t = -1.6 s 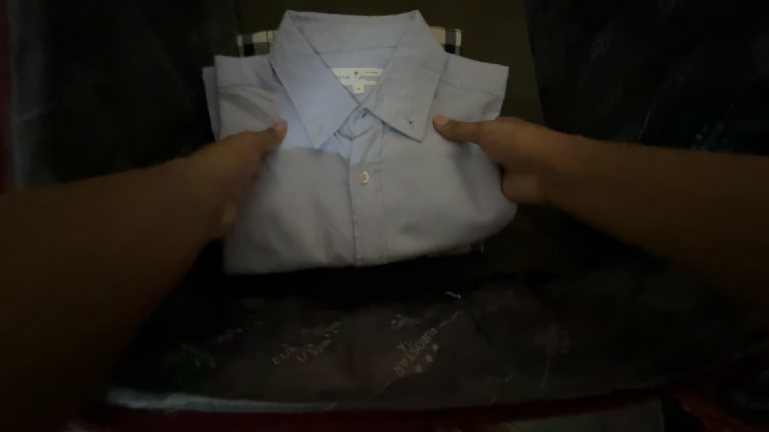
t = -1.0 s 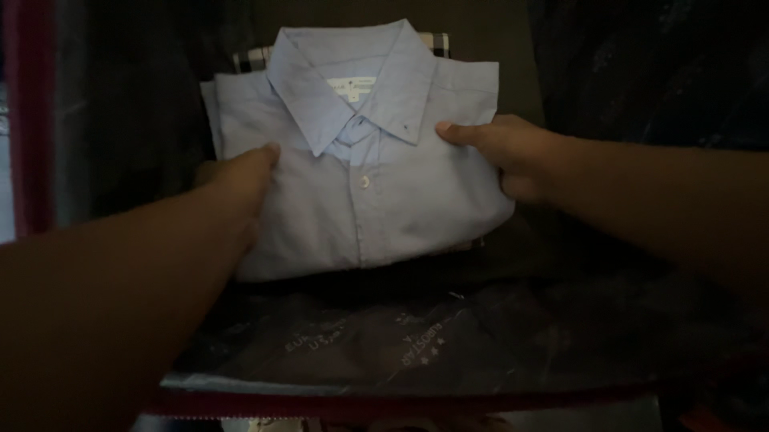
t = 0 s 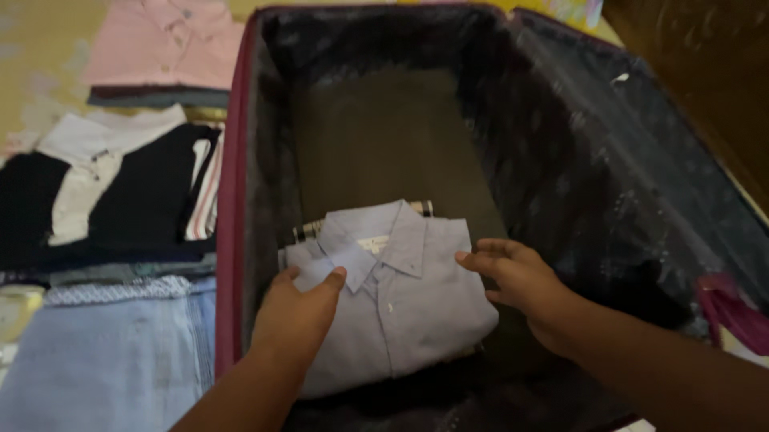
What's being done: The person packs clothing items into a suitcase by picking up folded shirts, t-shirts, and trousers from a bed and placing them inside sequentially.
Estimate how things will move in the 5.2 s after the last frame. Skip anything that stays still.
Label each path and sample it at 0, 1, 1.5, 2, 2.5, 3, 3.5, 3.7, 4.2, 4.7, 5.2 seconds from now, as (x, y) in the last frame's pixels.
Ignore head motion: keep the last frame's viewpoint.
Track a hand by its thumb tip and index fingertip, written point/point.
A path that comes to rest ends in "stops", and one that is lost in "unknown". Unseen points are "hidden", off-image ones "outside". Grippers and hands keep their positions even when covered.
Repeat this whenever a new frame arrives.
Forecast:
left hand: (341, 271)/(290, 270) (269, 251)/(248, 246) (154, 255)/(160, 250) (119, 272)/(127, 270) (106, 293)/(108, 291) (66, 302)/(69, 300) outside/(18, 285) outside outside outside outside/(1, 197)
right hand: (459, 253)/(481, 252) (405, 257)/(435, 254) (326, 259)/(363, 255) (333, 244)/(362, 239) (341, 238)/(371, 238) (326, 239)/(352, 238) (241, 219)/(285, 217) (196, 190)/(241, 179) (118, 134)/(155, 131) (140, 134)/(162, 144) (156, 146)/(192, 159)

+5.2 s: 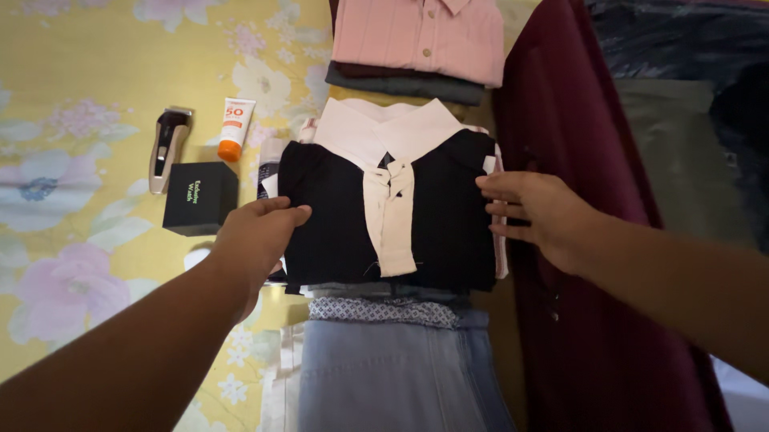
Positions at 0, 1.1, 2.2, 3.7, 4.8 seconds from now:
left hand: (304, 213)/(288, 205) (295, 257)/(290, 262) (305, 259)/(283, 264) (306, 254)/(277, 264) (293, 221)/(305, 214)
right hand: (484, 181)/(484, 189) (488, 201)/(489, 206) (483, 170)/(482, 194) (443, 167)/(468, 179) (456, 169)/(481, 181)

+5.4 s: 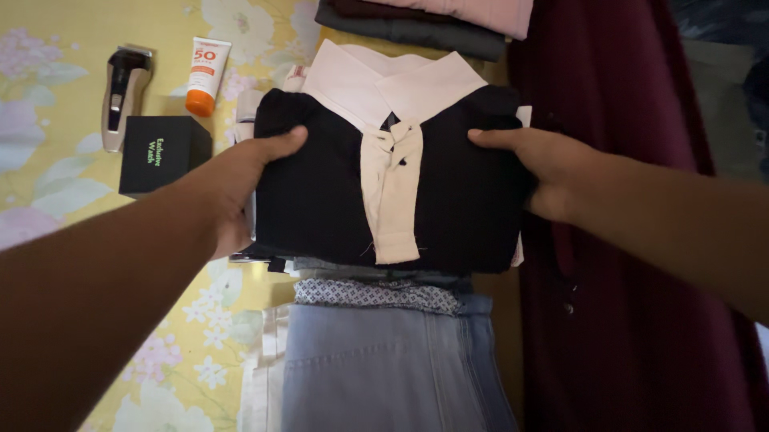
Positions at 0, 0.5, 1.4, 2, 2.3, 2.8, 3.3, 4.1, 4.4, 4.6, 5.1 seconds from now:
folded black polo shirt with white collar: (392, 175) (386, 173) (392, 172) (393, 176) (396, 177) (395, 191) (391, 206) (396, 212) (407, 216) (413, 228) (431, 267)
left hand: (304, 132)/(311, 157) (304, 148)/(309, 170) (302, 143)/(308, 157) (293, 146)/(304, 158) (295, 148)/(303, 161) (300, 160)/(309, 170) (304, 175)/(310, 182) (306, 178)/(302, 182) (309, 178)/(305, 179) (309, 185)/(295, 192) (317, 223)/(303, 215)
right hand: (468, 137)/(485, 147) (463, 138)/(482, 148) (476, 129)/(482, 133) (488, 123)/(493, 125) (494, 126)/(492, 126) (490, 144)/(496, 164) (478, 162)/(484, 175) (491, 160)/(499, 131) (520, 158)/(522, 126) (540, 169)/(538, 133) (588, 219)/(575, 165)

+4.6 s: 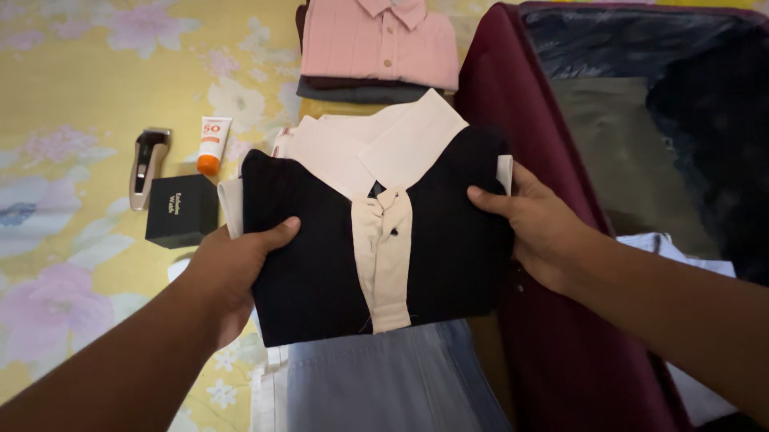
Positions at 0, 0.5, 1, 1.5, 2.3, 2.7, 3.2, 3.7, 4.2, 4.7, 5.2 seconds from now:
folded black polo shirt with white collar: (382, 245) (397, 273) (415, 316) (420, 353) (425, 378) (429, 381) (513, 358) (706, 352) outside outside outside
left hand: (294, 217)/(285, 227) (299, 240)/(291, 241) (304, 281)/(302, 276) (299, 320)/(300, 309) (289, 350)/(293, 334) (295, 354)/(301, 331) (391, 308)/(375, 291) (638, 279)/(593, 258) (752, 284)/(684, 272) (754, 279)/(683, 266) (750, 281)/(672, 264)
right hand: (467, 185)/(469, 160) (501, 214)/(494, 178) (538, 256)/(525, 212) (555, 280)/(539, 231) (570, 300)/(548, 244) (576, 303)/(555, 250) (695, 301)/(665, 246) outside outside outside outside

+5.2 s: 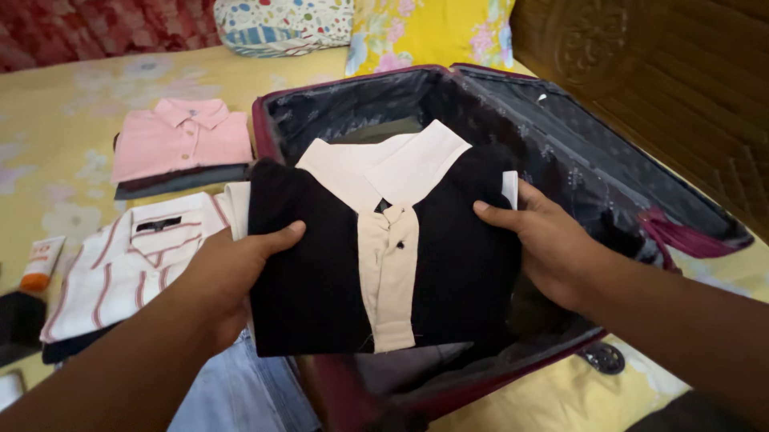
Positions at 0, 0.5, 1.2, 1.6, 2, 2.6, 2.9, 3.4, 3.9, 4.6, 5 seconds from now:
folded black polo shirt with white collar: (388, 257) (389, 246) (390, 224) (388, 222) (397, 222) (413, 214) (424, 213) (435, 247) (424, 266) (379, 179) (368, 171)
left hand: (301, 221)/(305, 227) (301, 217)/(299, 231) (309, 185)/(313, 192) (311, 174)/(317, 179) (322, 174)/(328, 181) (343, 183)/(342, 190) (352, 188)/(348, 202) (365, 232)/(357, 242) (357, 269)/(338, 282) (328, 177)/(310, 182) (322, 172)/(302, 179)
right hand: (476, 204)/(465, 181) (471, 191)/(458, 168) (471, 172)/(463, 154) (471, 174)/(467, 158) (476, 172)/(474, 159) (482, 156)/(471, 146) (485, 152)/(473, 141) (487, 187)/(473, 177) (465, 211)/(452, 202) (417, 135)/(410, 130) (399, 133)/(395, 127)

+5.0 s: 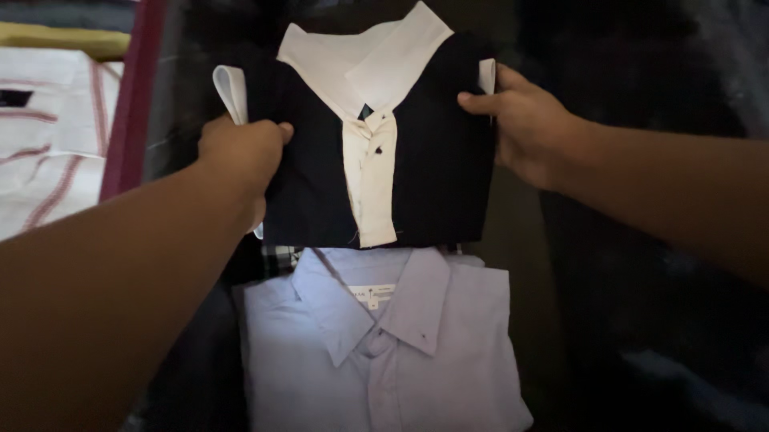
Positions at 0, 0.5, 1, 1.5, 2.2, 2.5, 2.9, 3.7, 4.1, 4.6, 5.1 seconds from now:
folded black polo shirt with white collar: (369, 160) (357, 147) (356, 154) (360, 157) (370, 172) (357, 179) stops
left hand: (286, 130)/(256, 124) (282, 130)/(246, 138) (281, 139)/(255, 160) (294, 147)/(265, 156) (294, 209)/(277, 196) (277, 224)/(243, 204) (264, 181)/(257, 178) (260, 206)/(231, 174) (251, 298)/(233, 250) (251, 424)/(231, 353) outside/(234, 375)
right hand: (460, 94)/(463, 67) (434, 84)/(433, 59) (426, 93)/(434, 67) (429, 97)/(432, 79) (444, 146)/(466, 153) (452, 156)/(463, 161) (469, 130)/(491, 133) (550, 163)/(525, 157) (583, 261)/(535, 231) (595, 398)/(541, 341) (598, 420)/(541, 363)

